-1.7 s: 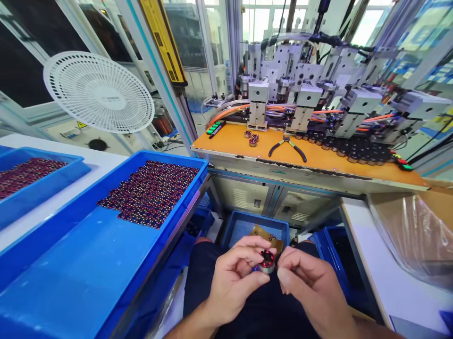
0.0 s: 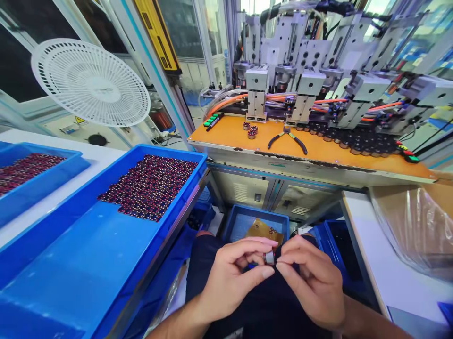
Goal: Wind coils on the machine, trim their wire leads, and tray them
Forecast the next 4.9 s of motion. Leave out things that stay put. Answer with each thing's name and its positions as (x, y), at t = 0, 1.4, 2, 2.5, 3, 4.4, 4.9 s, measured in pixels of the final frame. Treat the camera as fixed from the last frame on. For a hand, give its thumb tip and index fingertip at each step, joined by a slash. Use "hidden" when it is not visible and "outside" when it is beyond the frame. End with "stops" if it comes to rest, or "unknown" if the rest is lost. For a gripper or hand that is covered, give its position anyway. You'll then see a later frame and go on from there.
green and black handled wire cutters: (287, 137) (287, 137) (295, 164) (278, 275) stops
red-wound stator coil: (270, 257) (243, 234) (231, 235) (244, 240) (244, 243) (243, 249) (242, 252)
left hand: (274, 271)/(276, 253) (244, 246)/(251, 242) (231, 246)/(236, 240) (244, 252)/(251, 245) (244, 257)/(251, 250) (239, 259)/(228, 254) (237, 263)/(229, 258)
right hand: (279, 262)/(277, 270) (267, 142)/(281, 129) (304, 182)/(297, 159) (285, 313)/(271, 264) (284, 312)/(272, 267) (291, 322)/(268, 273) unknown

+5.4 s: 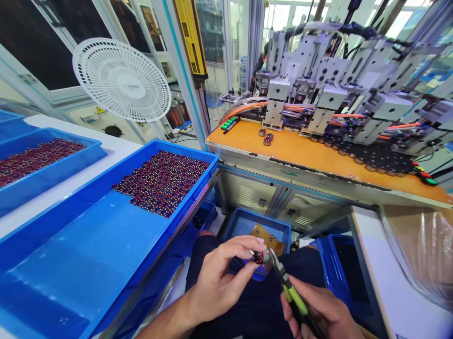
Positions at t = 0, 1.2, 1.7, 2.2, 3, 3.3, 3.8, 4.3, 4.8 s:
green and black handled wire cutters: (289, 287) hidden hidden (298, 144) (298, 143) (301, 139) (306, 146) stops
red-wound stator coil: (261, 256) (95, 227) (117, 201) hidden hidden hidden hidden hidden hidden
red-wound stator coil: (268, 140) (268, 140) (268, 140) (268, 140) (253, 142) (250, 175) (266, 240) (268, 246) (275, 255)
left hand: (255, 264)/(253, 259) (105, 217)/(105, 216) (125, 195)/(124, 194) unknown

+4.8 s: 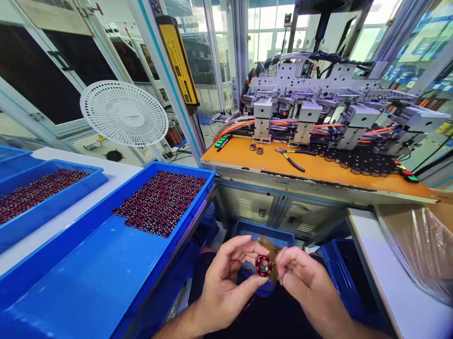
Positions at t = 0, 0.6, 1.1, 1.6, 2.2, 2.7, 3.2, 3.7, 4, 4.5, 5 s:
red-wound stator coil: (264, 266) (268, 273) (271, 273) (281, 292) (275, 286) (271, 291) (270, 296) (270, 299) (271, 299) (274, 289) (276, 277)
left hand: (267, 283)/(252, 240) (274, 297)/(276, 264) (277, 288)/(278, 265) (287, 312)/(291, 286) (280, 307)/(282, 277) (277, 317)/(281, 281) (279, 330)/(280, 286) outside/(277, 290) outside/(278, 289) (279, 323)/(279, 272) (274, 296)/(277, 273)
right hand: (279, 273)/(278, 277) (276, 270)/(282, 278) (279, 266)/(287, 283) (276, 289)/(279, 280) (280, 276)/(285, 287) (278, 281)/(285, 298) (279, 290)/(288, 310) (295, 310)/(284, 299) (283, 308)/(280, 303) (291, 284)/(285, 292) (293, 282)/(289, 291)

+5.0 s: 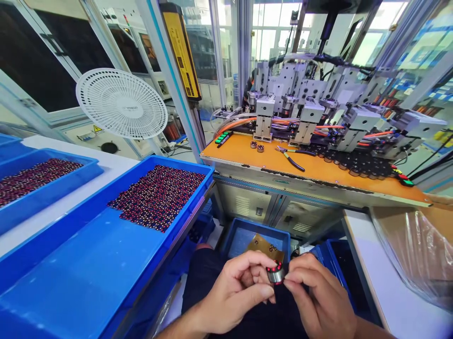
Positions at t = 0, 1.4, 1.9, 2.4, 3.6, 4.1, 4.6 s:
red-wound stator coil: (275, 273) (269, 305) (263, 277) (266, 289) (270, 265) (266, 260) (271, 256)
left hand: (274, 291)/(278, 269) (252, 306)/(274, 296) (259, 325)/(251, 286) (261, 297)/(271, 284) (271, 278)/(260, 267) (267, 277)/(262, 258) (253, 243)/(258, 243)

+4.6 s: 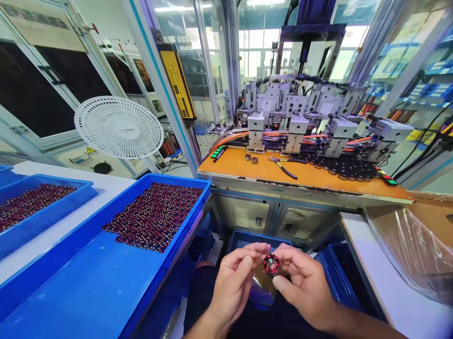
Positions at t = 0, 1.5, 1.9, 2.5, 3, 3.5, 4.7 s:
green and black handled wire cutters: (283, 167) (283, 167) (283, 167) (283, 167) (283, 169) (303, 246) (282, 294)
red-wound stator coil: (271, 265) (272, 270) (270, 281) (255, 267) (238, 263) (244, 260) (252, 261)
left hand: (253, 254)/(258, 253) (275, 282)/(276, 267) (278, 285)/(289, 273) (256, 281)/(264, 275) (239, 275)/(244, 269) (246, 273)/(250, 267) (254, 273)/(260, 267)
right hand: (273, 275)/(269, 267) (303, 272)/(305, 286) (310, 301)/(290, 287) (281, 185)/(283, 182) (282, 177)/(288, 170) (306, 260)/(295, 237) (289, 333)/(273, 283)

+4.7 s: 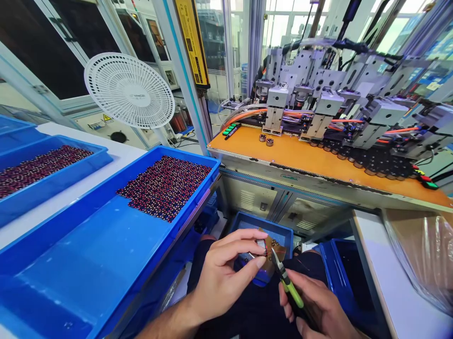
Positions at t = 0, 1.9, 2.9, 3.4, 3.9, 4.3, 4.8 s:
green and black handled wire cutters: (288, 283) (287, 287) (302, 148) (302, 148) (302, 149) (302, 149) (296, 148)
red-wound stator coil: (261, 248) (257, 256) (168, 247) (105, 207) (117, 202) hidden hidden
left hand: (262, 260)/(270, 255) (252, 265)/(251, 257) (161, 243)/(170, 237) (112, 197)/(111, 197) (125, 196)/(121, 195) (142, 179)/(140, 171) (267, 128)/(263, 126)
right hand: (291, 322)/(280, 271) (293, 328)/(275, 291) (299, 149)/(305, 146) unknown

